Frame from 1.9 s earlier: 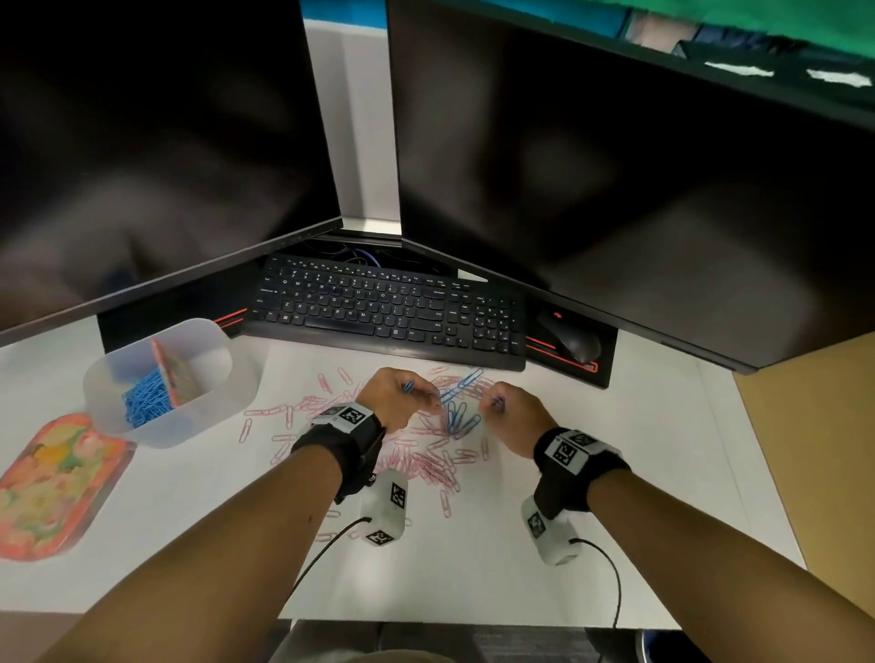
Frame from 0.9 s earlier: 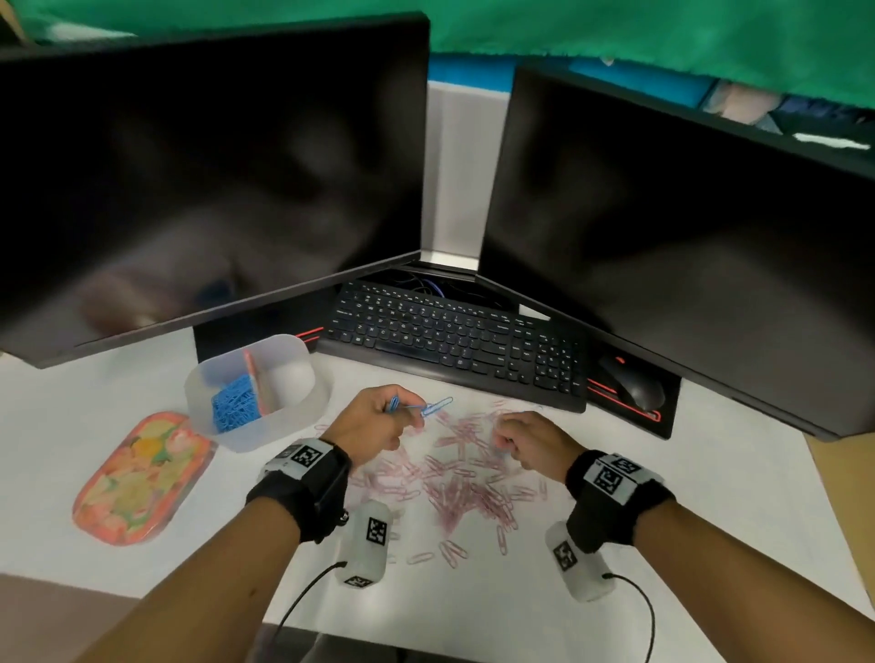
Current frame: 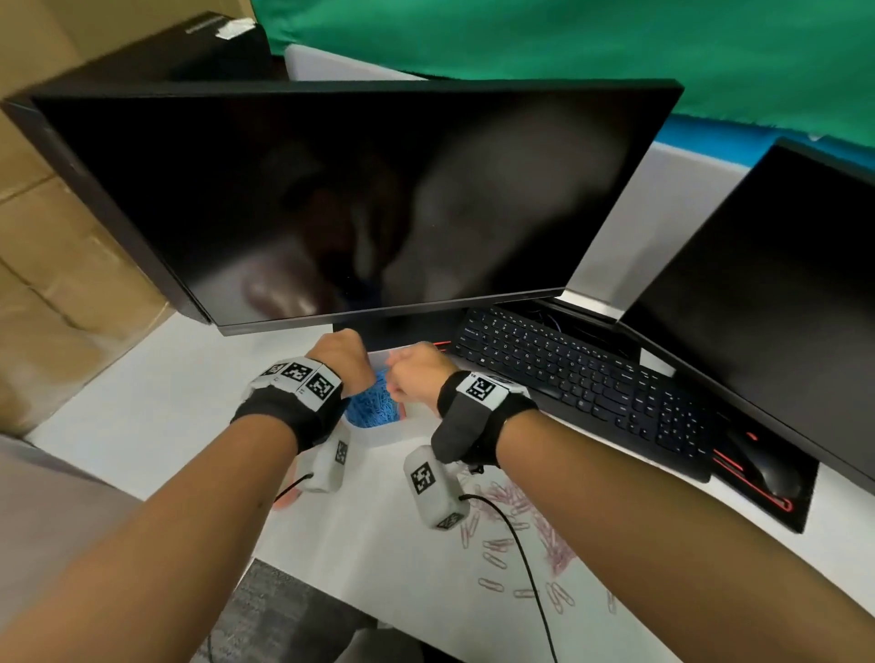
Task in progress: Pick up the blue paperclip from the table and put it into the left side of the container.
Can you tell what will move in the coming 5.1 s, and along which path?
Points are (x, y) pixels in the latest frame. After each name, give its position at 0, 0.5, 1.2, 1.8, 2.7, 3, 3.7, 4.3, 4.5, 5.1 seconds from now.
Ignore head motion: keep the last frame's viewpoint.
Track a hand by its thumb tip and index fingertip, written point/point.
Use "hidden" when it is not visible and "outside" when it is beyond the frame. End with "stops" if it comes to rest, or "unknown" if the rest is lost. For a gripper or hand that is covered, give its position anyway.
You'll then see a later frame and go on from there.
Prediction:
bunch of blue paperclips: hidden hidden hidden hidden (640, 485) (623, 465) (550, 459) (599, 491) (595, 493) (599, 507)
left hand: (357, 376)/(358, 374) (476, 387)/(488, 394) (628, 497)/(618, 481) (604, 481)/(599, 475) (605, 476)/(624, 483) (609, 472)/(621, 470) (545, 447)/(565, 444) (612, 462)/(623, 486) (610, 464)/(619, 489) (618, 472)/(627, 491)
right hand: (392, 379)/(377, 380) (603, 437)/(587, 431) (654, 518)/(631, 500) (659, 494)/(644, 485) (652, 503)/(641, 494) (630, 479)/(635, 474) (638, 514)/(618, 500) (691, 485)/(673, 477) (698, 510)/(682, 495) (652, 501)/(650, 507)

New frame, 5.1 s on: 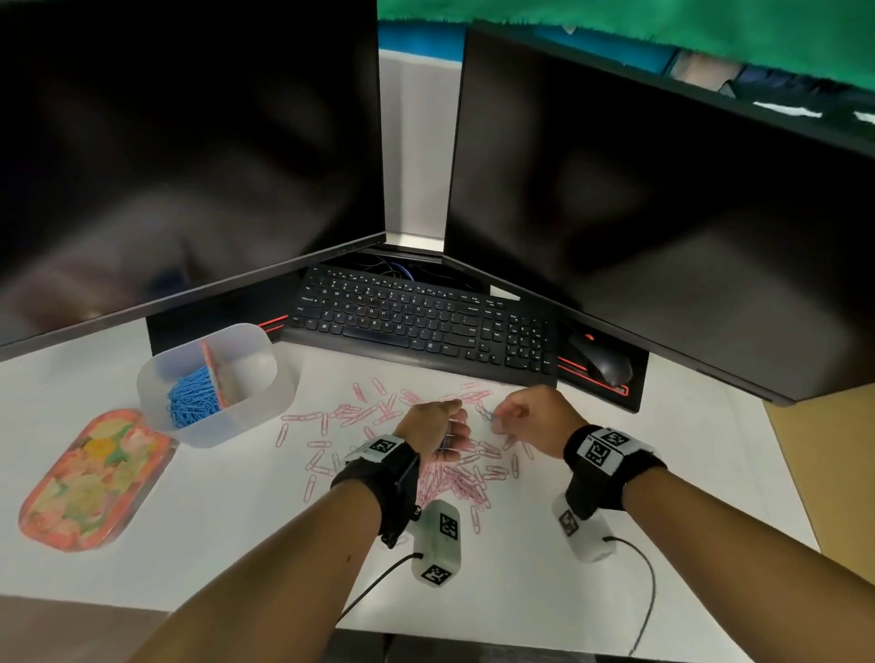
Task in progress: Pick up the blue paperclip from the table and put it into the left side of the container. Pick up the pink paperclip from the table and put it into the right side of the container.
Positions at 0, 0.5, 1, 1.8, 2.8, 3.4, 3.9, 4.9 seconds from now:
bunch of blue paperclips: (446, 440) (259, 376) hidden hidden hidden hidden hidden hidden
left hand: (458, 402)/(470, 418) (255, 355)/(268, 351) (209, 356)/(194, 341) (351, 430)/(313, 392) (413, 442)/(407, 392) (357, 465)/(338, 401) (376, 491)/(395, 432) (347, 540)/(338, 496)
right hand: (495, 421)/(494, 427) (457, 380)/(452, 379) (483, 425)/(487, 393) (485, 439)/(505, 404) (431, 431)/(444, 394) (490, 462)/(526, 424) (443, 489)/(471, 431) (419, 562)/(426, 553)

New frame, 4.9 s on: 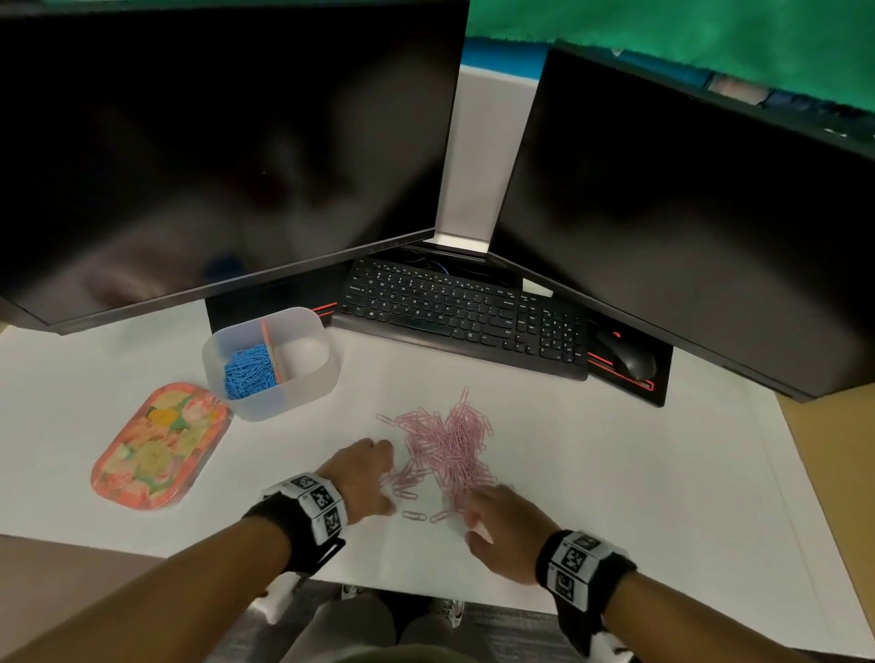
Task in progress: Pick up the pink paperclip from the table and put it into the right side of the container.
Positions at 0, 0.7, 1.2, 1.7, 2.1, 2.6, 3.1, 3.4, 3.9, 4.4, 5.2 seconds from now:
bunch of pink paperclips: hidden (450, 435) (433, 420) (359, 367) hidden hidden hidden hidden hidden hidden hidden
bunch of pink paperclips: hidden (465, 435) (459, 423) (473, 415) (461, 403) (306, 319) hidden hidden hidden hidden hidden
bunch of pink paperclips: hidden hidden hidden hidden hidden hidden hidden hidden hidden (434, 454) (431, 422)
left hand: (397, 509)/(387, 469) (454, 468)/(440, 422) (417, 419)/(436, 420) (369, 368)/(375, 367) (307, 342)/(302, 328) (309, 424)/(312, 417) (333, 444)/(336, 429) (378, 432)/(373, 386) (408, 475)/(440, 422) (424, 515)/(409, 437) (438, 419)/(438, 405)
right hand: (466, 531)/(470, 524) (452, 468)/(466, 404) (467, 429)/(461, 432) (470, 423)/(461, 411) (458, 410)/(447, 396) (313, 333)/(299, 320) (293, 327)/(290, 310) (435, 366)/(424, 349) (441, 452)/(426, 411) (490, 480)/(492, 430) (463, 430)/(455, 440)

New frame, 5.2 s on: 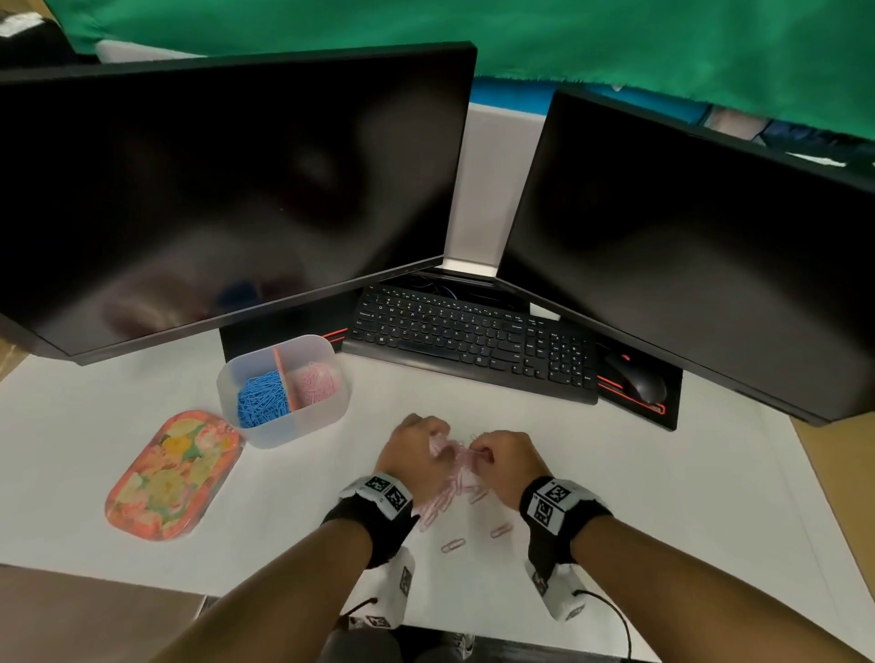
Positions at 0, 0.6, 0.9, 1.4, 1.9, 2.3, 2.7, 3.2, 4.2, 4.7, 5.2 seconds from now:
bunch of pink paperclips: (443, 448) (391, 440) (381, 452) (391, 454) (409, 430) (352, 377) hidden hidden hidden hidden hidden
left hand: (450, 445)/(450, 431) (386, 420)/(415, 427) (376, 429)/(406, 438) (384, 430)/(414, 442) (402, 412)/(426, 411) (347, 362)/(366, 358) (296, 339)/(304, 346) (413, 416)/(417, 380) (405, 536)/(398, 480) (454, 550)/(432, 472) (436, 483)/(432, 465)
right hand: (475, 456)/(467, 467) (438, 463)/(439, 401) (433, 500)/(419, 465) (454, 444)/(438, 441) (414, 423)/(395, 418) (365, 376)/(344, 360) (429, 370)/(422, 357) (456, 475)/(449, 424) (511, 515)/(505, 487) (467, 497)/(466, 485) (439, 496)/(443, 455)

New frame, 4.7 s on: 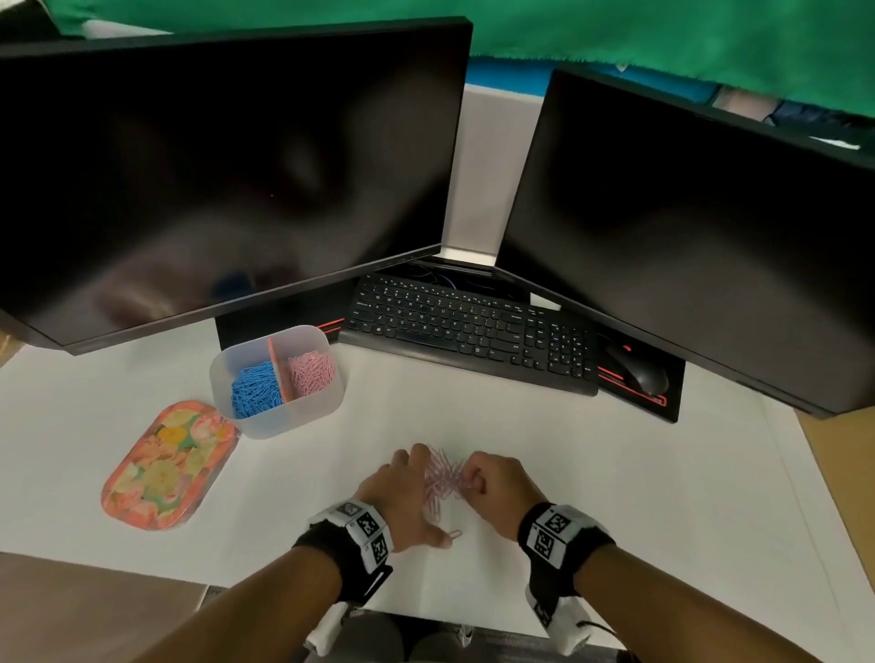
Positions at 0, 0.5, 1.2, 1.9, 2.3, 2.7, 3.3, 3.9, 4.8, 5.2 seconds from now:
bunch of pink paperclips: (443, 478) (442, 467) (435, 449) (435, 411) (307, 343) hidden hidden hidden hidden hidden
bunch of pink paperclips: hidden hidden hidden hidden hidden (431, 455) (447, 461) (444, 454) (439, 444) (406, 403)
left hand: (449, 541)/(428, 462) (431, 474)/(428, 456) (415, 447)/(428, 447) (312, 344)/(314, 352) (283, 386)/(295, 388) (370, 454)/(381, 437) (429, 460)/(437, 466) (435, 447)/(443, 460) (425, 431)/(434, 432) (401, 394)/(420, 389)
right hand: (463, 488)/(462, 476) (435, 487)/(440, 446) (452, 442)/(440, 444) (438, 420)/(422, 416) (306, 346)/(294, 350) (408, 362)/(384, 364) (480, 456)/(456, 426) (443, 458)/(447, 458) (454, 429)/(450, 438) (420, 399)/(409, 403)

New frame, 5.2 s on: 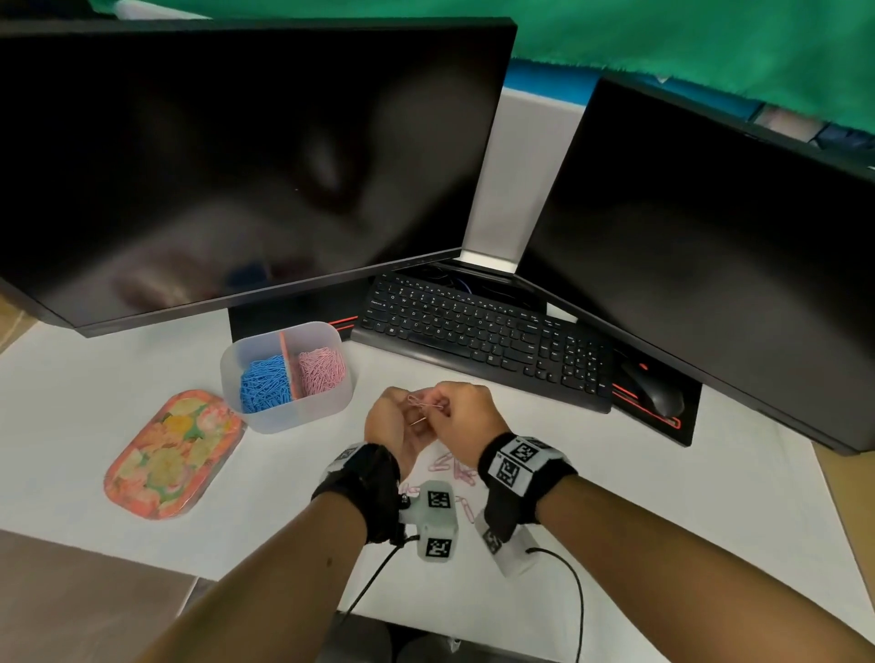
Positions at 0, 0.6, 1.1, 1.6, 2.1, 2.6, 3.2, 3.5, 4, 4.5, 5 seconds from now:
bunch of pink paperclips: (417, 410) (396, 441) (404, 451) (428, 446) (387, 448) (402, 461) (385, 452) (354, 454) (374, 457) (378, 461) (388, 449)
left hand: (412, 400)/(431, 396) (394, 427)/(411, 431) (407, 434)/(424, 442) (429, 423)/(449, 427) (387, 427)/(400, 441) (404, 438)/(418, 454) (386, 429)/(404, 438) (357, 431)/(368, 441) (376, 434)/(389, 447) (380, 436)/(399, 448) (386, 427)/(405, 437)
right hand: (432, 406)/(420, 410) (483, 491)/(435, 466) (482, 473)/(462, 475) (446, 437)/(425, 435) (460, 510)/(472, 507) (463, 492)/(465, 482) (439, 434)/(421, 429) (428, 507)/(396, 497) (446, 493)/(422, 488) (439, 465)/(421, 462) (495, 453)/(472, 439)

